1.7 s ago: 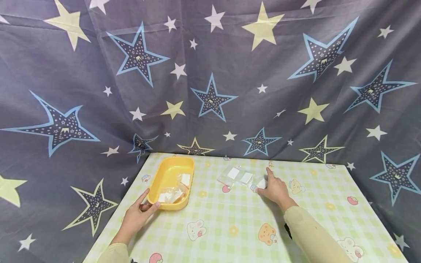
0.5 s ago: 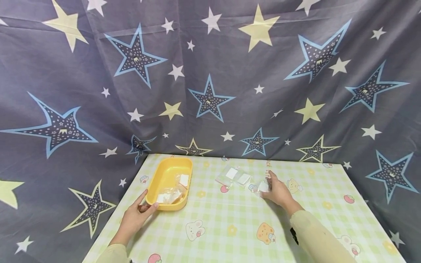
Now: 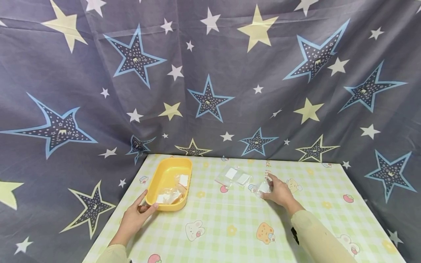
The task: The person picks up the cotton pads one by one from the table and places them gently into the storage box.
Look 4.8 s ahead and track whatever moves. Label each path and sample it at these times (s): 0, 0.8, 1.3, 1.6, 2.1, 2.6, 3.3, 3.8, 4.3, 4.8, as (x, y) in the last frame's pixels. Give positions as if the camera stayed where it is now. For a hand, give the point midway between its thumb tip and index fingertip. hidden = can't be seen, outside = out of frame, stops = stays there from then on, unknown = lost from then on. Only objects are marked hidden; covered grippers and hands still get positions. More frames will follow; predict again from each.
cotton pad in clear packet: (263, 187) (263, 187) (264, 186) (263, 185) (259, 182) (245, 179) (217, 177) (186, 179) (178, 181) (176, 184)
right hand: (259, 183) (259, 183) (261, 181) (262, 180) (256, 176) (241, 173) (211, 169) (185, 172) (178, 173) (177, 172)

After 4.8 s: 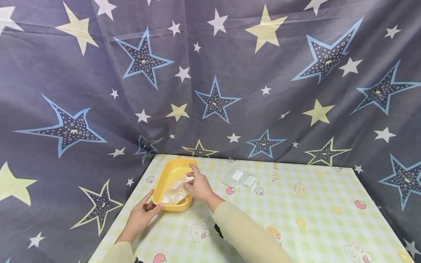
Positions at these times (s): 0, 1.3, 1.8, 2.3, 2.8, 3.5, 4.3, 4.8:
cotton pad in clear packet: (249, 181) (249, 181) (249, 181) (249, 181) (248, 180) (252, 181) (264, 185) (262, 184)
right hand: (183, 172) (204, 174) (238, 170) (246, 175) (245, 175) (252, 177) (261, 180) (260, 180)

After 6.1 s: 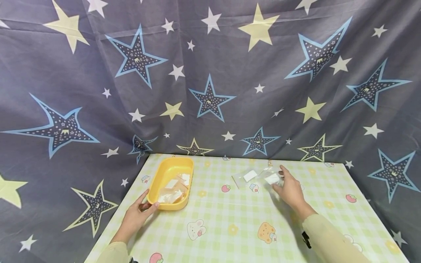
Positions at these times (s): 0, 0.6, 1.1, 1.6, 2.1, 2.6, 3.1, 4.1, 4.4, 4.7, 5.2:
cotton pad in clear packet: (270, 177) (273, 171) (264, 170) (242, 167) (216, 162) (194, 168) (183, 174) (179, 181) stops
right hand: (271, 173) (275, 168) (266, 168) (242, 164) (216, 159) (194, 164) (183, 170) (178, 173) (179, 172) (181, 173) (198, 175)

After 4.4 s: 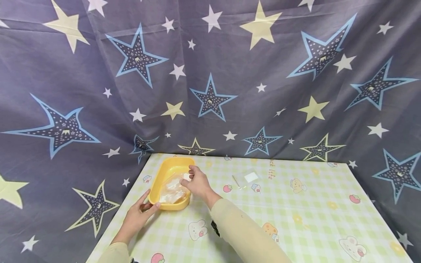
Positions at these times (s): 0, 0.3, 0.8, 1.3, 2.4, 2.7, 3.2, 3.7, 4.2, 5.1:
right hand: (180, 172) (182, 173) (200, 175) (227, 173) (247, 174) stops

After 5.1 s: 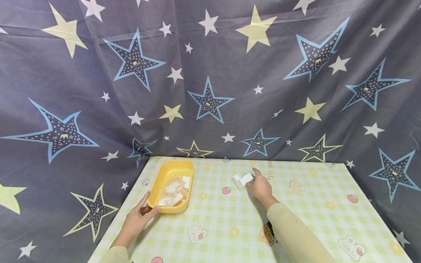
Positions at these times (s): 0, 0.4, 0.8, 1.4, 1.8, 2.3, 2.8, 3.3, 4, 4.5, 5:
cotton pad in clear packet: (245, 180) (247, 180) (246, 180) (241, 178) (234, 175) (227, 174) (218, 173) (198, 177) (182, 182) (179, 182) (176, 186)
right hand: (245, 175) (247, 174) (245, 173) (241, 170) (235, 168) (228, 166) (218, 165) (198, 169) (184, 173) (181, 173) (178, 175)

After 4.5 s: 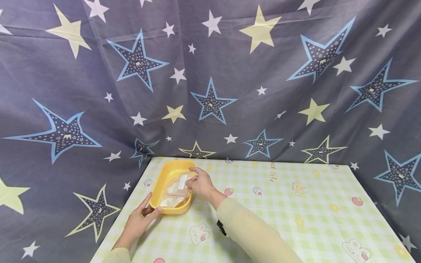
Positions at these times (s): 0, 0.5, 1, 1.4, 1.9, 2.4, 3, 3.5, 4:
right hand: (183, 174) (181, 176) (186, 176) (192, 178) (217, 181) (262, 186) (309, 192) (329, 189) (334, 191)

